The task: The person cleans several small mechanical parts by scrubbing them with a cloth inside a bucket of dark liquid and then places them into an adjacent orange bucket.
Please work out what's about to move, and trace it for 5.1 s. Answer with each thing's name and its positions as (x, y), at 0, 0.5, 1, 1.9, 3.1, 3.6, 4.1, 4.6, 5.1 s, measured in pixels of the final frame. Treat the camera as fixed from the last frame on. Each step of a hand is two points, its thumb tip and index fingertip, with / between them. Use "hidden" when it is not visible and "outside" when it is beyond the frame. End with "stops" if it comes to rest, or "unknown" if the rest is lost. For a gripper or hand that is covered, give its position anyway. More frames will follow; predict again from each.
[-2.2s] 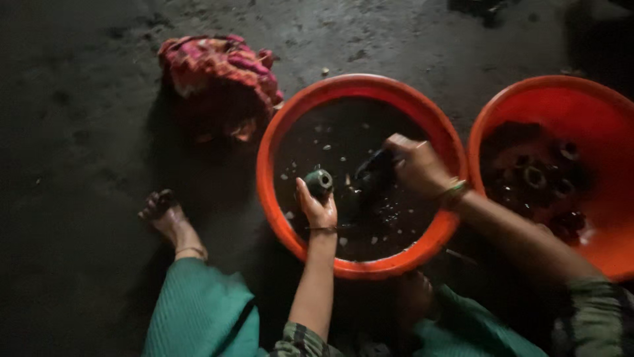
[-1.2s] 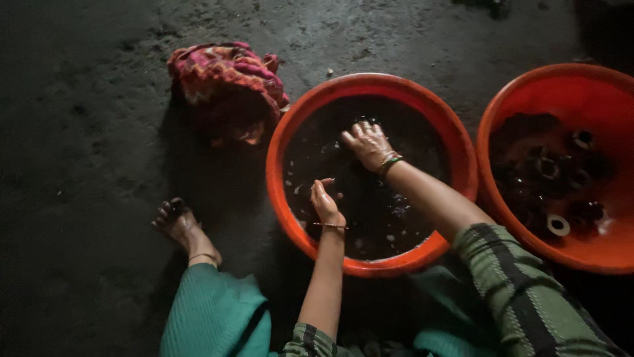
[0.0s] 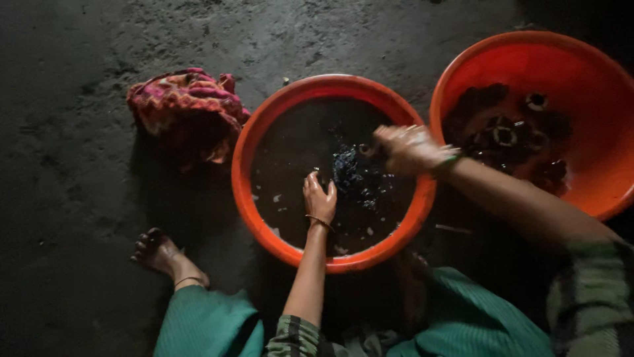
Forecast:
dark blue scrubbing cloth: (348, 169) (348, 169) (339, 141) (300, 180) (323, 177) stops
dark green rounded metal part: (371, 151) (459, 167) (552, 185) stops
slotted cylindrical metal part: hidden (323, 183) (316, 181) (308, 178) (315, 168) (321, 176) (295, 178) (300, 174) (305, 181)
small dark metal ring: hidden hidden hidden hidden hidden hidden hidden (349, 147) (368, 116)
left hand: (331, 183)/(316, 172) (328, 184)/(323, 174) (315, 180)/(311, 172) (288, 170)/(306, 164) (292, 169)/(309, 156) (294, 167)/(318, 164) (273, 177)/(292, 167) (279, 169)/(297, 164) (280, 168)/(303, 168)
right hand: (384, 148)/(386, 145) (585, 132)/(594, 126) (353, 147)/(335, 126) (331, 193)/(317, 180) (322, 195)/(310, 167) (327, 198)/(323, 177) (337, 189)/(335, 166) (360, 148)/(350, 149) (412, 81)/(428, 73)

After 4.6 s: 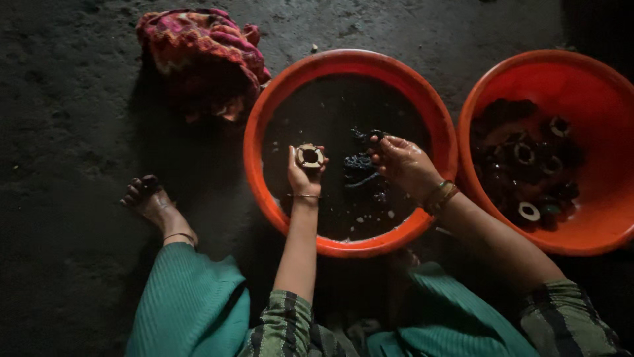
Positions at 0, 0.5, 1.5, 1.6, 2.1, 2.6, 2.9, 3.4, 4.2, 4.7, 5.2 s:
dark blue scrubbing cloth: (361, 165) (361, 165) (361, 165) (361, 165) (368, 143) (363, 154) (366, 153) (357, 154) (345, 155) (359, 120) (331, 138)
slotted cylindrical metal part: (310, 157) (319, 164) (334, 166) (337, 165) (334, 155) (337, 155) (310, 154) (312, 155) (319, 169) (320, 155) (317, 154)
small dark metal ring: (376, 137) (399, 109) (440, 59) stops
left hand: (289, 148)/(309, 146) (296, 146)/(320, 150) (315, 147)/(334, 149) (319, 147)/(336, 151) (316, 149)/(332, 139) (320, 149)/(340, 139) (285, 151)/(306, 139) (288, 152)/(308, 144) (310, 147)/(335, 150) (301, 152)/(308, 149) (318, 160)/(319, 151)
right hand: (385, 140)/(375, 140) (445, 83)/(461, 79) (336, 192)/(341, 170) (334, 193)/(340, 171) (337, 169)/(333, 162) (348, 173)/(341, 164) (369, 153)/(361, 146) (335, 167)/(330, 148) (330, 178)/(327, 172) (343, 122)/(343, 116) (329, 147)/(325, 137)

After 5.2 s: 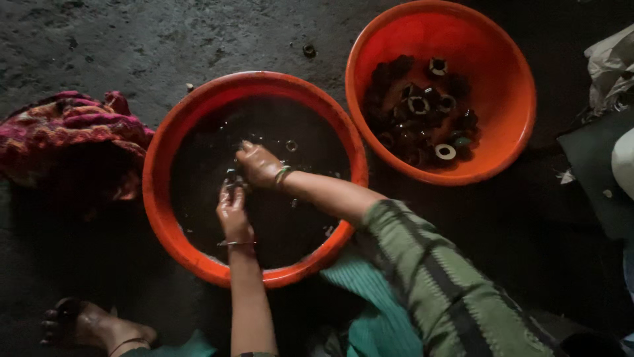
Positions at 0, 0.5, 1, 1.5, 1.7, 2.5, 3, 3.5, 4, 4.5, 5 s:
dark blue scrubbing cloth: (238, 167) (248, 173) (269, 173) (255, 169) (262, 172) (266, 177) (269, 180) (269, 180) (269, 180) (254, 177) (240, 173)
slotted cylindrical metal part: (234, 185) (245, 179) (262, 187) (250, 182) (255, 184) (254, 174) (337, 145) (416, 117) stops
left hand: (240, 189)/(237, 180) (252, 191)/(259, 172) (268, 198)/(272, 184) (242, 192)/(260, 175) (234, 194)/(253, 168) (235, 187)/(260, 169) (247, 195)/(245, 190) (233, 201)/(215, 207) (235, 203)/(220, 203) (216, 196)/(227, 181) (228, 186)/(239, 174)
right hand: (249, 169)/(241, 160) (251, 193)/(242, 174) (267, 158)/(266, 171) (265, 160)/(268, 161) (269, 154)/(267, 166) (264, 177)/(257, 157) (396, 104)/(401, 88) (255, 203)/(232, 188) (258, 189)/(245, 175) (258, 173)/(243, 155) (244, 195)/(231, 189)

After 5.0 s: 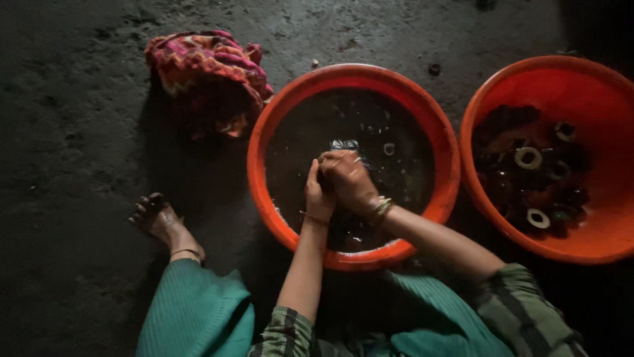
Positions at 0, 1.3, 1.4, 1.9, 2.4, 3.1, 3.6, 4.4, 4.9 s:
dark blue scrubbing cloth: (346, 150) (350, 150) (346, 166) hidden hidden (346, 134) (331, 171) (337, 165) (339, 162)
slotted cylindrical metal part: (325, 177) (344, 175) (338, 177) (337, 179) (334, 175) (316, 176) (326, 177) (334, 173) (327, 161)
left hand: (314, 161)/(327, 155) (347, 169)/(341, 164) (333, 162)/(342, 161) (326, 158)/(344, 163) (317, 158)/(336, 156) (294, 176)/(321, 165) (312, 168)/(325, 165) (323, 160)/(336, 162) (310, 159)/(328, 149)
right hand: (331, 172)/(323, 163) (351, 143)/(351, 139) (345, 167)/(345, 161) (350, 197)/(342, 189) (342, 187)/(332, 177) (346, 153)/(345, 132) (336, 176)/(326, 163) (338, 137)/(342, 143) (333, 166)/(336, 147)

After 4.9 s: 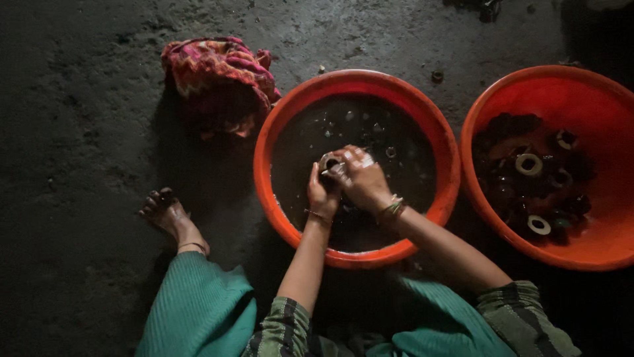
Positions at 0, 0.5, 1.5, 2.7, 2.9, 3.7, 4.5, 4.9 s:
dark blue scrubbing cloth: (343, 167) (346, 163) (346, 163) (346, 163) (346, 163) (347, 169) (339, 155) (354, 163)
slotted cylindrical metal part: (331, 166) (455, 118) hidden (481, 149) stops
slotted cylindrical metal part: hidden hidden hidden (314, 166) (317, 167) (331, 183) (334, 182) (334, 170)
left hand: (315, 164)/(333, 155) (323, 162)/(334, 150) (316, 174)/(296, 174) (299, 168)/(303, 161) (301, 168)/(310, 158) (315, 167)/(332, 166) (328, 168)/(337, 179) (317, 164)/(330, 162)
right hand: (336, 171)/(340, 153) (454, 121)/(455, 112) (351, 167)/(349, 157) (355, 195)/(360, 194) (368, 165)/(364, 165) (333, 201)/(330, 185) (358, 187)/(344, 184) (335, 187)/(332, 175)

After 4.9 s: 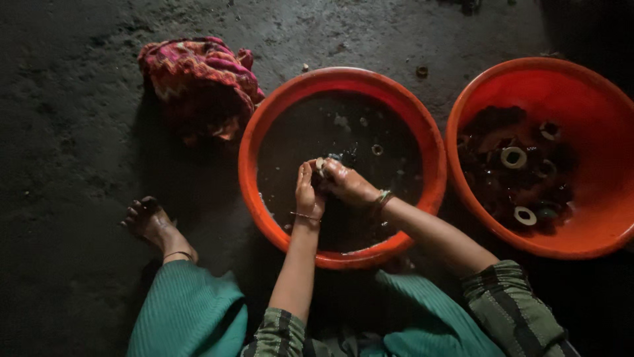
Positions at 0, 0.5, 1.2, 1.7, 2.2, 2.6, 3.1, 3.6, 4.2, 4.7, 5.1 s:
dark blue scrubbing cloth: (339, 162) (342, 152) (319, 159) (337, 149) (341, 153) (323, 163) (323, 163) (323, 163) (302, 164) (305, 183) (324, 166)
slotted cylindrical metal part: (321, 169) (319, 169) (317, 168) (333, 161) (323, 154) (335, 162) (401, 164) (461, 165) stops
small metal nut: hidden hidden hidden hidden hidden hidden hidden (293, 172) (317, 158) (320, 169) (323, 158)
left hand: (304, 163)/(317, 161) (300, 162)/(313, 159) (323, 172)/(324, 160) (328, 173)/(332, 160) (315, 166)/(319, 157) (317, 166)/(333, 165) (311, 181)/(294, 162) (311, 186)/(299, 170) (309, 156)/(315, 158) (309, 158)/(317, 180) (318, 158)/(330, 161)
right hand: (323, 186)/(319, 174) (352, 130)/(352, 132) (335, 162)/(325, 147) (348, 145)/(347, 152) (348, 146)/(353, 151) (337, 167)/(337, 140) (481, 157)/(497, 145) (356, 161)/(353, 140) (337, 169)/(334, 155) (336, 185)/(323, 168) (342, 168)/(332, 154)

